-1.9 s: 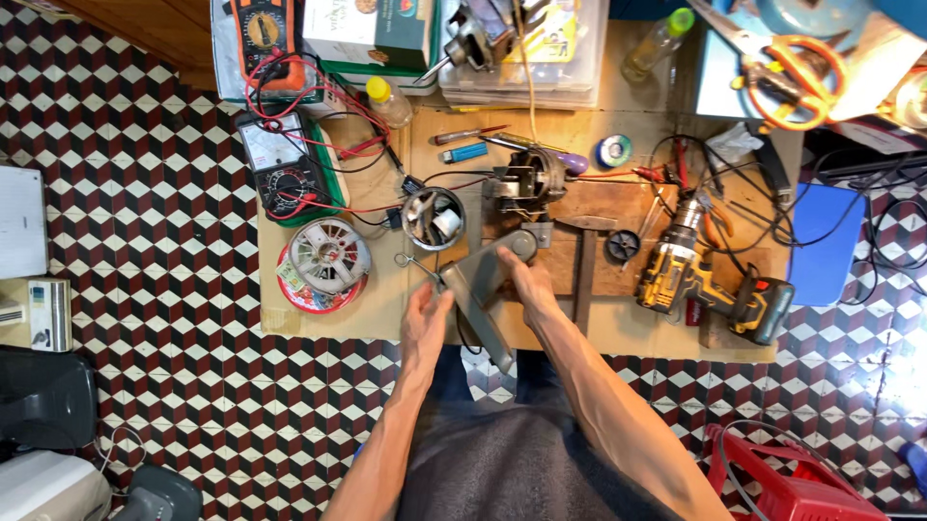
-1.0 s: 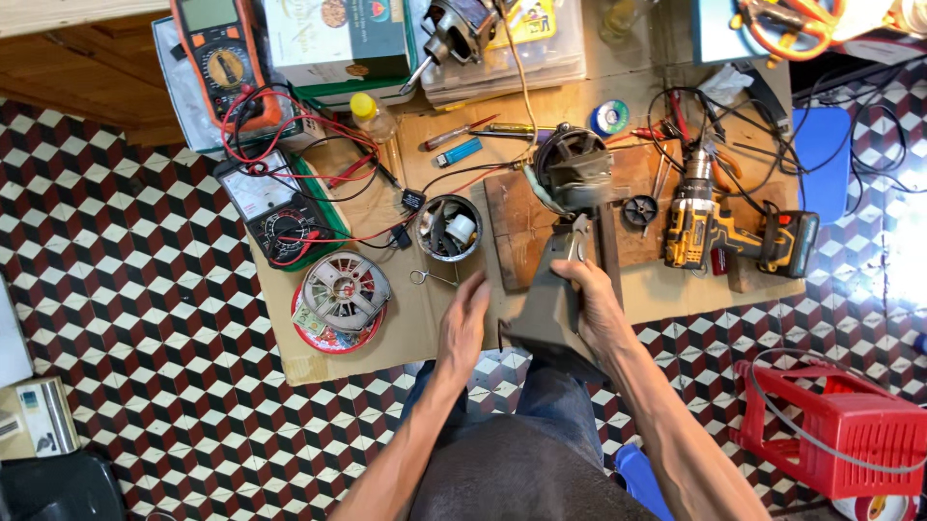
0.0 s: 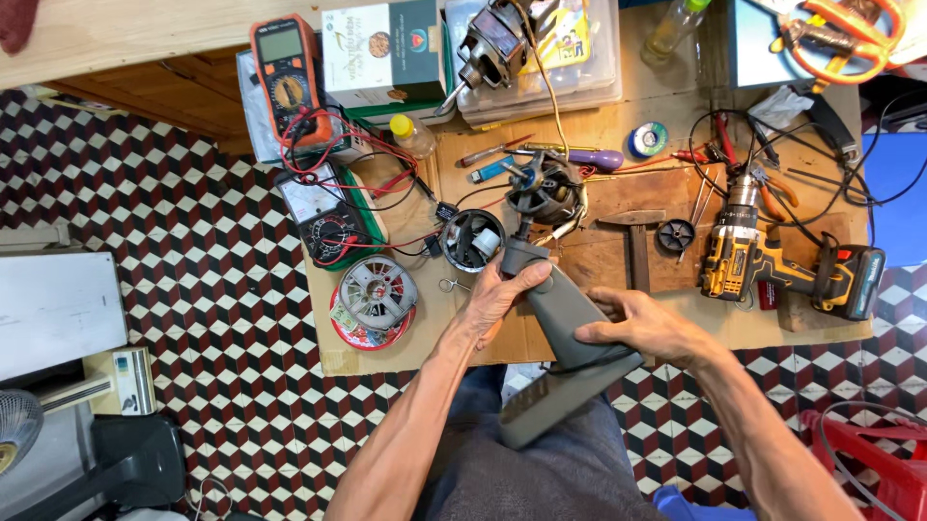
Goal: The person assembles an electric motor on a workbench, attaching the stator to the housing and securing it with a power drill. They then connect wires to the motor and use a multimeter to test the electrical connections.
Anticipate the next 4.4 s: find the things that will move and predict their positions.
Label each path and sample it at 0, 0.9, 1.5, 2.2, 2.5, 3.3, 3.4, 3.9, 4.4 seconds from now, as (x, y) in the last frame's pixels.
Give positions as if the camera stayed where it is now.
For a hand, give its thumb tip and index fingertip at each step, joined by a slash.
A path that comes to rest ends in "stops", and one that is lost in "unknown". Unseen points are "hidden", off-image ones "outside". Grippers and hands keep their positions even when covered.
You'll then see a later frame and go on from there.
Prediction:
grey fan stand with attached motor: (553, 301) (556, 282) (544, 282) (536, 278) (534, 291) stops
left hand: (544, 270)/(547, 259) (542, 256)/(544, 249) (537, 255)/(528, 269) (540, 280)/(503, 257) (538, 254)/(525, 238) (544, 234)/(539, 227) (545, 234)/(542, 225) (550, 233)/(534, 224) (540, 233)/(540, 226)
right hand: (585, 337)/(590, 298) (572, 317)/(577, 307) (554, 311)/(573, 305) (543, 308)/(567, 294) (577, 313)/(594, 294) (611, 361)/(618, 347) (611, 357)/(620, 344) (606, 353)/(611, 342) (602, 344)/(606, 333)

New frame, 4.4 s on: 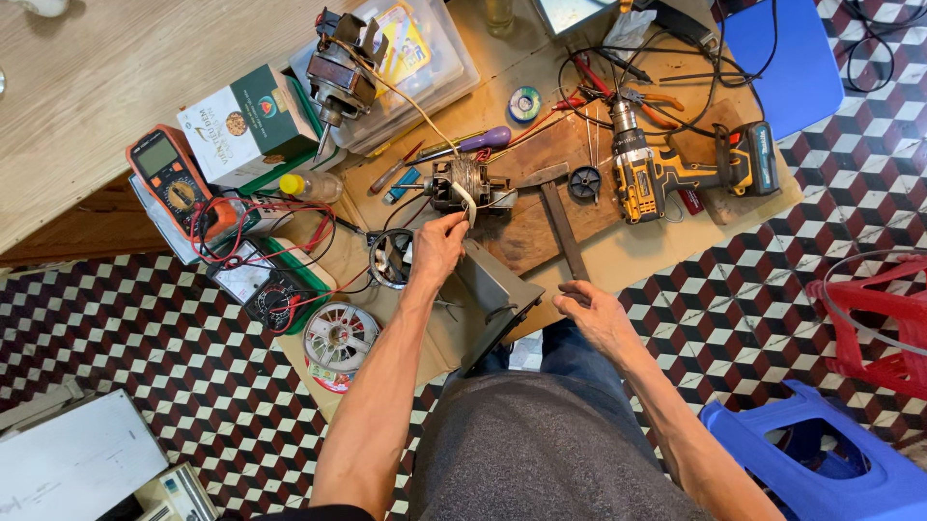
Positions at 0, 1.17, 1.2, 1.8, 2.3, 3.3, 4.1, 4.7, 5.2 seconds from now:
orange-handled pliers: (655, 106) (655, 106) (655, 106) (655, 106) (655, 106) (655, 106) (655, 106) (634, 96) (622, 191)
left hand: (467, 222)/(467, 216) (472, 225)/(463, 225) (472, 224)/(464, 225) (460, 218)/(454, 215) (456, 218)/(452, 215) (472, 201)/(454, 208) (471, 271)/(476, 267) (520, 280)/(517, 273) (648, 200)/(614, 178)
right hand: (558, 300)/(564, 288) (568, 302)/(571, 293) (568, 303)/(571, 293) (571, 308)/(573, 299) (571, 310)/(574, 300) (607, 292)/(606, 280) (664, 103)/(665, 101) (641, 105)/(631, 86) (640, 160)/(626, 150)

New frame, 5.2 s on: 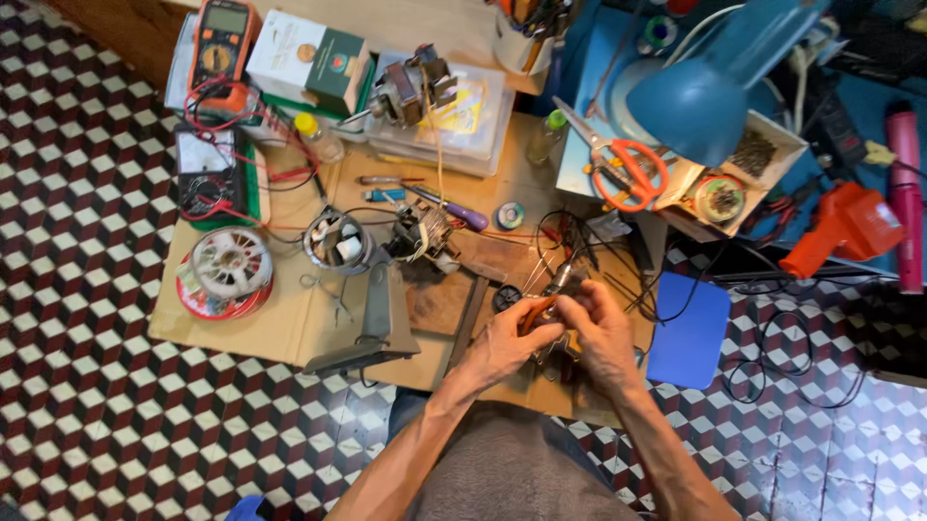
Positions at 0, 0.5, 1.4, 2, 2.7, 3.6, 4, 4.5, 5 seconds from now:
orange-handled pliers: (542, 310) (552, 329) (515, 324) (493, 288) (470, 282) (473, 272) stops
left hand: (553, 329)/(544, 300) (562, 364)/(554, 358) (515, 351)/(505, 357) (445, 266)/(425, 252) (440, 265)/(432, 260) stops
right hand: (566, 300)/(563, 288) (544, 327)/(540, 335) (506, 330)/(507, 346) (483, 299)/(484, 309) (462, 283)/(471, 302) (464, 278)/(475, 293) (462, 279)/(475, 297) (462, 279)/(475, 294) (459, 273)/(484, 288)

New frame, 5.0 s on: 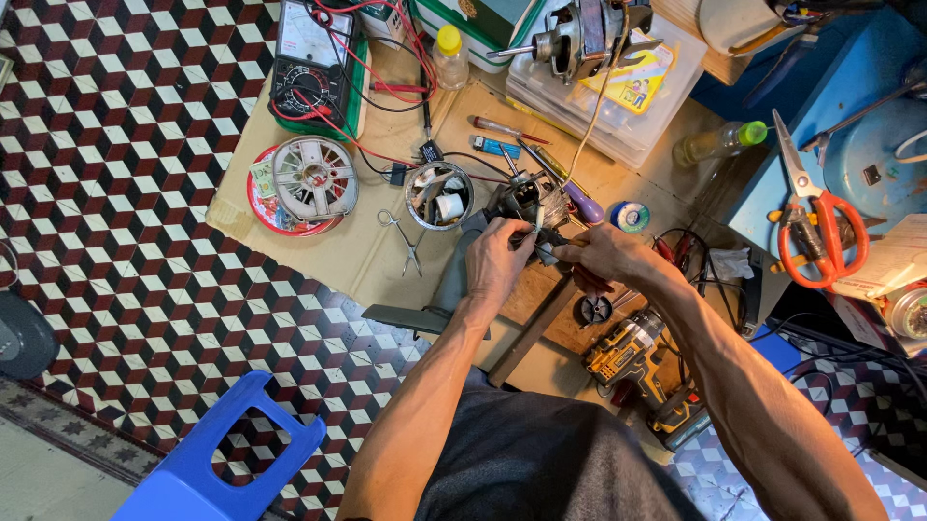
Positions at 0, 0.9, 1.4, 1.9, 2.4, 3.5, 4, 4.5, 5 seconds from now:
orange-handled pliers: (568, 249) (649, 285) (639, 274) (629, 263) stops
left hand: (535, 238)/(528, 228) (538, 231)/(528, 225) (528, 234)/(517, 230) (533, 241)/(522, 224) (514, 243)/(506, 240) (483, 221)/(479, 217) (442, 271)/(430, 253) (447, 264)/(439, 243) (477, 276)/(445, 244)
right hand: (555, 250)/(576, 277) (637, 285)/(662, 299) (593, 270)/(603, 263) (545, 221)/(544, 225) (547, 223)/(544, 222) (559, 309)/(558, 302) (538, 318)/(535, 311) (533, 321)/(525, 322) (511, 362)/(513, 358)

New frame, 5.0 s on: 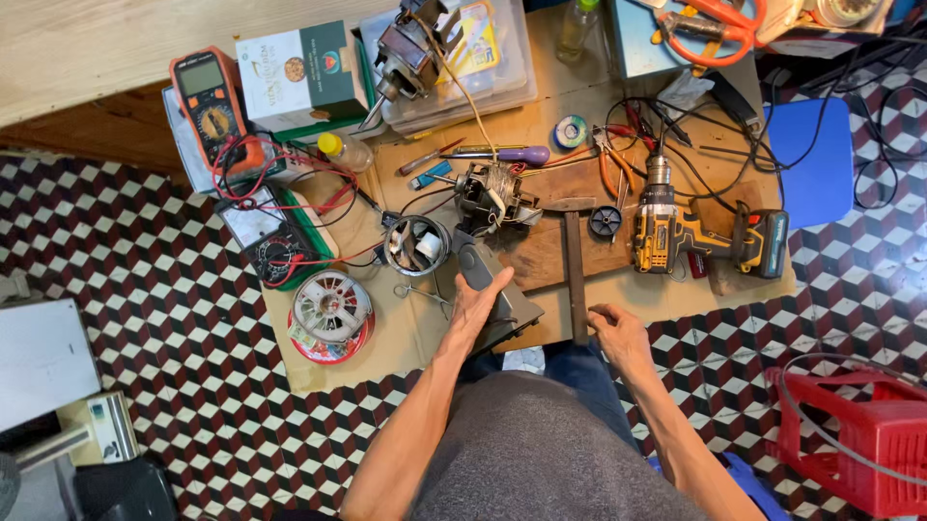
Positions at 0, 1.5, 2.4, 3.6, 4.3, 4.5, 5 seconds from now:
grey fan stand with attached motor: (481, 271) (513, 259) (420, 189) (449, 169) (464, 168) (471, 171) (476, 175)
yellow and black cordless drill: (684, 236) (684, 236) (680, 241) (672, 163) (628, 115) (619, 116) (610, 121)
left hand: (506, 276)/(469, 274) (494, 223)/(526, 229) (450, 193)/(445, 193) (488, 205)/(470, 195) (494, 211)/(478, 208) (503, 210)/(477, 205) (502, 219)/(483, 210)
right hand: (591, 314)/(592, 310) (640, 235)/(603, 221) (687, 247)/(705, 215) (640, 196)/(638, 158) (596, 163)/(596, 139) (587, 162)/(595, 151) (581, 170)/(580, 152)

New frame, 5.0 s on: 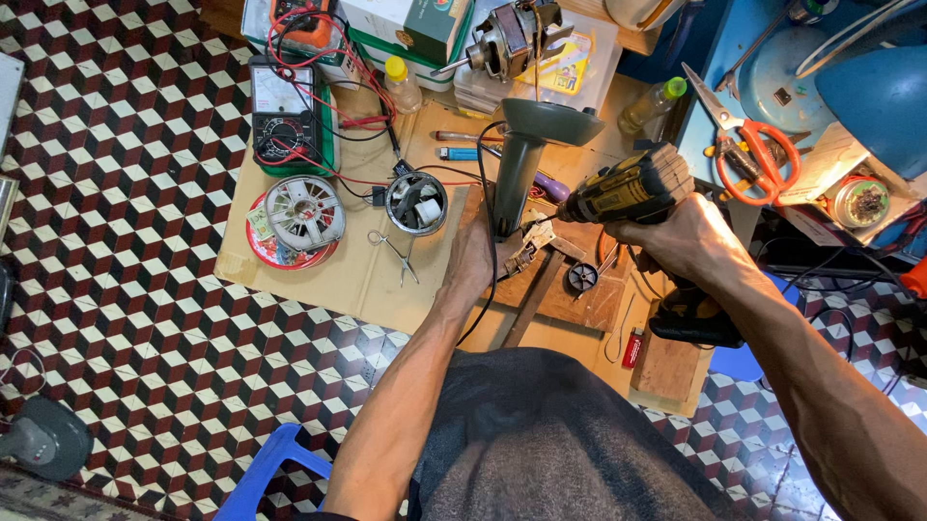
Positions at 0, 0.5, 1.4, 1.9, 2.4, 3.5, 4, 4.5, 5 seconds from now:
grey fan stand with attached motor: (514, 185) (519, 188) (514, 184) (514, 184) (550, 163) (545, 170) (537, 163) (540, 169) (544, 168)
yellow and black cordless drill: (647, 207) (650, 209) (644, 210) (634, 186) (646, 184) (702, 276) (677, 316) (676, 302) (676, 302)
left hand: (517, 236)/(503, 219) (518, 240)/(505, 217) (518, 237)/(502, 215) (514, 236)/(500, 225) (539, 223)/(524, 170) (535, 223)/(530, 182) (530, 217)/(524, 182) (529, 224)/(524, 182) (531, 226)/(522, 184)
right hand: (613, 232)/(618, 217) (615, 238)/(620, 227) (615, 241)/(620, 227) (606, 218)/(616, 220) (614, 221)/(629, 224) (659, 284)/(658, 283) (654, 328)/(659, 332) (547, 230)/(558, 234) (554, 233)/(550, 224)

